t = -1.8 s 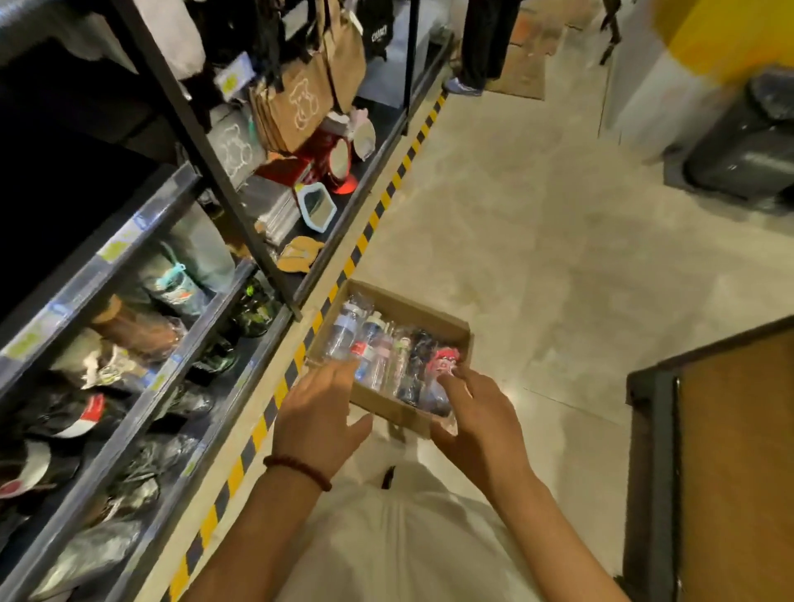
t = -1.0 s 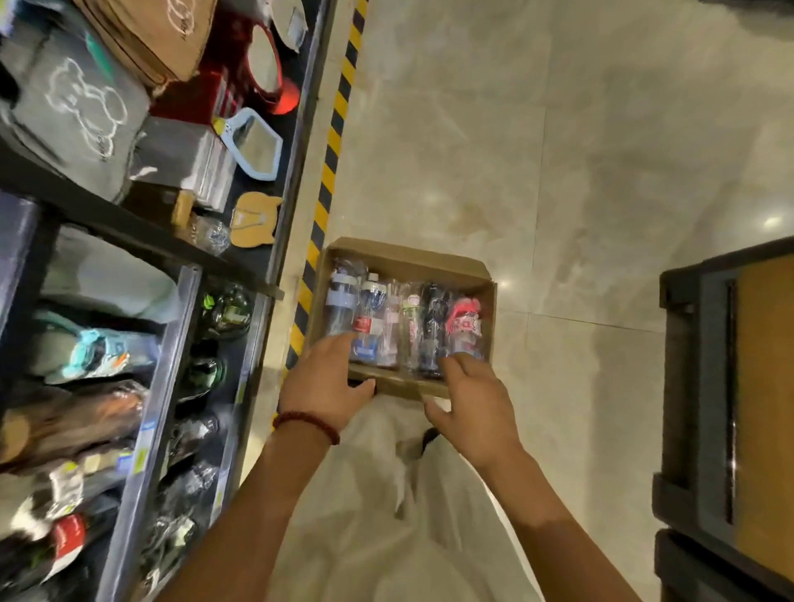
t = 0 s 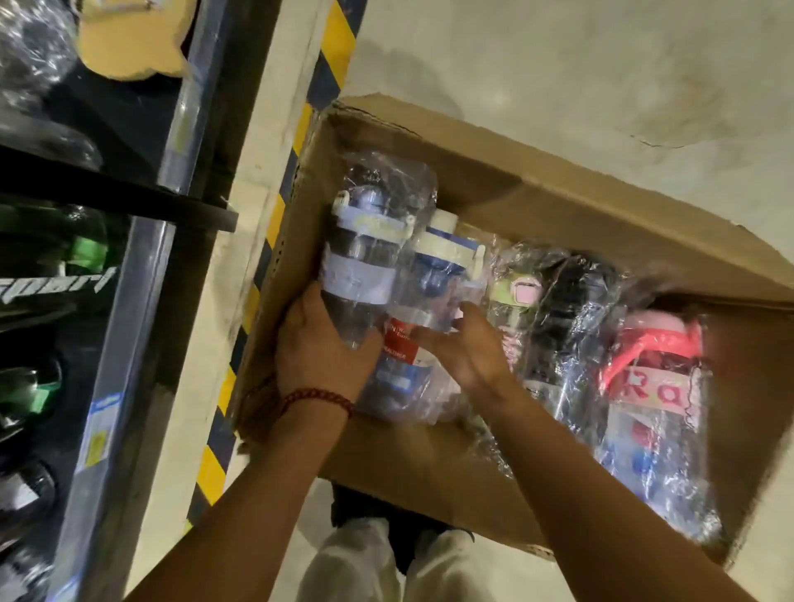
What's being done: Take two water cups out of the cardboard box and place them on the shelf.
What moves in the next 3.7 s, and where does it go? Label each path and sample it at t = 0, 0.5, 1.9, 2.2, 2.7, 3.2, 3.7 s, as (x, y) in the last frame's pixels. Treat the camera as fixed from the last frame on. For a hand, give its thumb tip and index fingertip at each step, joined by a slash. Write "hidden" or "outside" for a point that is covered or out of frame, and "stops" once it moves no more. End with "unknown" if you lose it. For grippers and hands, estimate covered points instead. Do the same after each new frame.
clear bottle with light blue band: (357, 279) (387, 315) hidden hidden hidden hidden hidden
clear bottle with red label: (419, 317) (453, 352) hidden hidden hidden hidden hidden
left hand: (381, 322)/(322, 278) (417, 339)/(390, 309) unknown
right hand: (399, 325)/(434, 307) (434, 345)/(469, 306) unknown

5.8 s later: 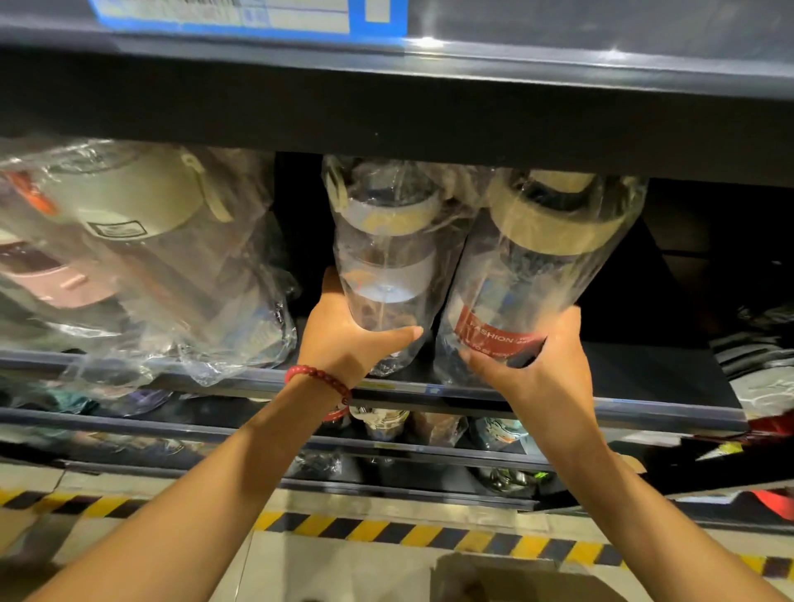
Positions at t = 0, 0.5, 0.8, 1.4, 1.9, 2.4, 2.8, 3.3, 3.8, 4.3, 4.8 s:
clear bottle with light blue band: (388, 267) (383, 263) (380, 261) (373, 255) stops
clear bottle with red label: (521, 279) (481, 246) (474, 233) (467, 262) stops
right hand: (457, 353)/(518, 305) (438, 291)/(498, 240) (428, 276)/(496, 229) (476, 339)/(505, 284) outside unknown

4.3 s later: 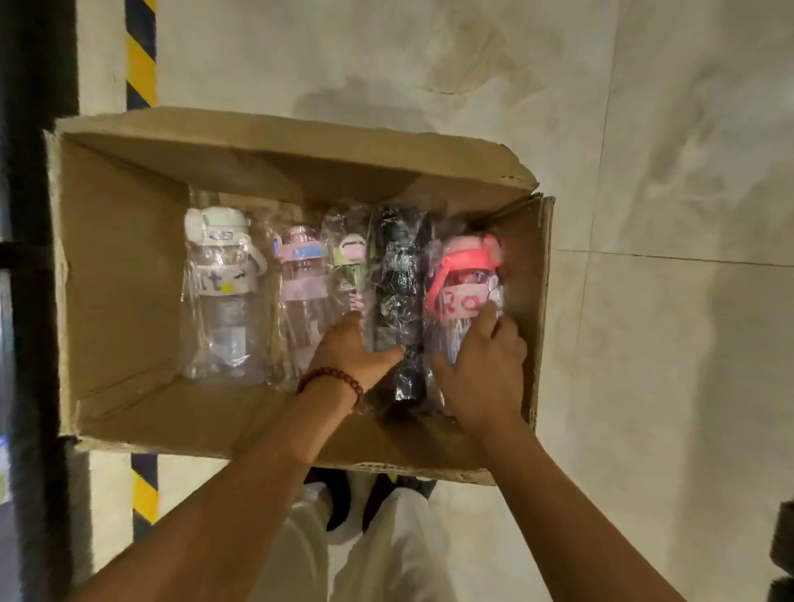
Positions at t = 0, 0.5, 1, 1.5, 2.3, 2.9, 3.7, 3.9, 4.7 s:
black bottle: (399, 308) (383, 310) (360, 320) (159, 252) hidden hidden hidden hidden hidden
bottle with bright pink lid and handle: (465, 304) (448, 332) (435, 347) (477, 359) hidden hidden hidden hidden hidden
left hand: (405, 345)/(362, 310) (410, 307)/(375, 311) (386, 347)/(350, 323) (253, 385)/(170, 203) unknown
right hand: (435, 340)/(493, 296) (417, 336)/(480, 312) (398, 352)/(444, 319) (394, 451)/(524, 270) unknown

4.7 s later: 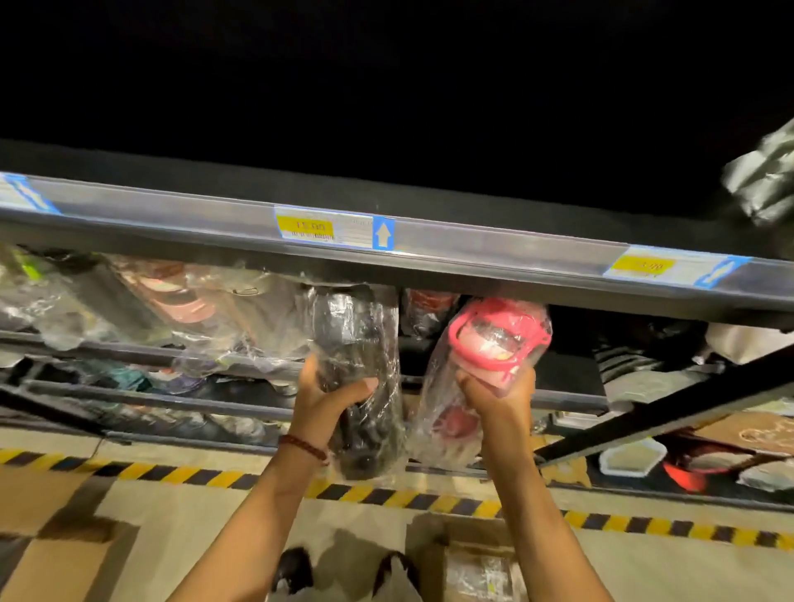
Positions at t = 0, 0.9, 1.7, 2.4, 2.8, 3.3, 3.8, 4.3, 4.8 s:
black bottle: (354, 379) (384, 325) (358, 318) (347, 317) (350, 316) stops
bottle with bright pink lid and handle: (478, 372) (523, 344) (454, 329) (431, 330) (425, 328) stops
left hand: (381, 389)/(353, 356) (415, 319)/(369, 299) (391, 324)/(340, 304) (378, 347)/(345, 315) (377, 345)/(343, 314) (375, 349)/(350, 316) (362, 367)/(334, 318) outside/(392, 547) outside
right hand: (460, 381)/(490, 337) (502, 341)/(537, 329) (429, 333)/(490, 314) (399, 350)/(444, 316) (390, 344)/(439, 317) (392, 348)/(435, 323) (427, 385)/(457, 341) outside/(449, 596) outside

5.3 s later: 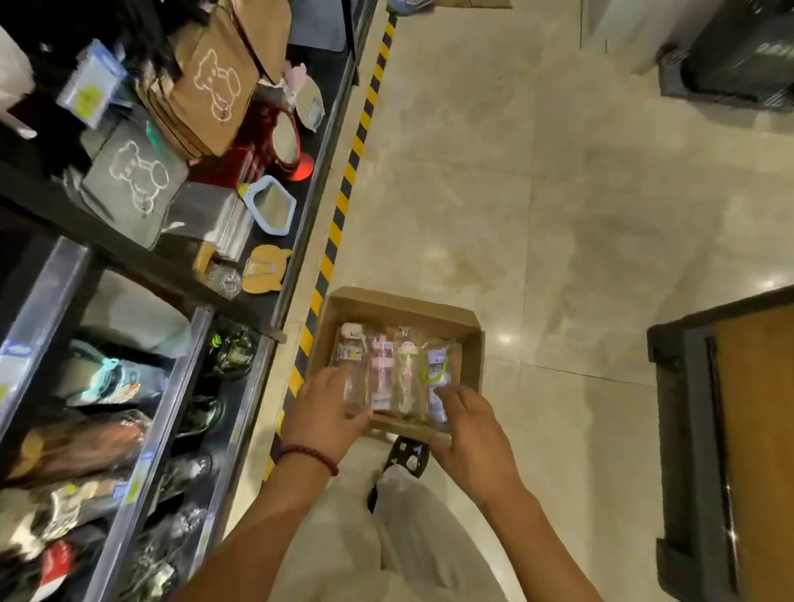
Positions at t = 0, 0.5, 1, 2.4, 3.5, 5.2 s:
clear bottle with white lid: (351, 360) (351, 360) (346, 356) (207, 289) outside outside
pale pink bottle with blue latch: (382, 370) (382, 370) (381, 366) (301, 285) outside outside
left hand: (372, 403)/(352, 362) (365, 364)/(351, 352) (362, 362)/(333, 348) (249, 282)/(219, 263) outside outside
right hand: (434, 431)/(432, 389) (382, 373)/(390, 354) (365, 360)/(389, 358) (285, 304)/(308, 239) outside outside

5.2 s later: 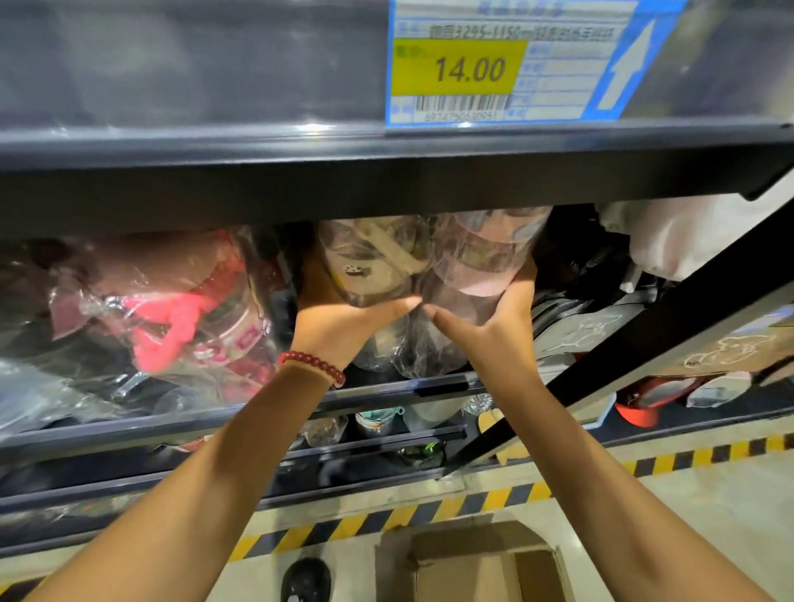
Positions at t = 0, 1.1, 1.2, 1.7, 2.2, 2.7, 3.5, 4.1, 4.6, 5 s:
clear bottle with white lid: (372, 285) (360, 249) (358, 248) (359, 277) (359, 277) (359, 277) hidden hidden hidden hidden
pale pink bottle with blue latch: (469, 285) (453, 250) (453, 246) (450, 272) (450, 272) (450, 272) hidden hidden hidden hidden
left hand: (411, 294)/(375, 307) (346, 340)/(334, 343) (349, 341)/(341, 346) (393, 327)/(362, 330) outside/(492, 493) outside outside outside outside outside
right hand: (427, 309)/(489, 262) (430, 287)/(464, 243) (435, 285)/(469, 244) (439, 328)/(462, 301) outside outside unknown

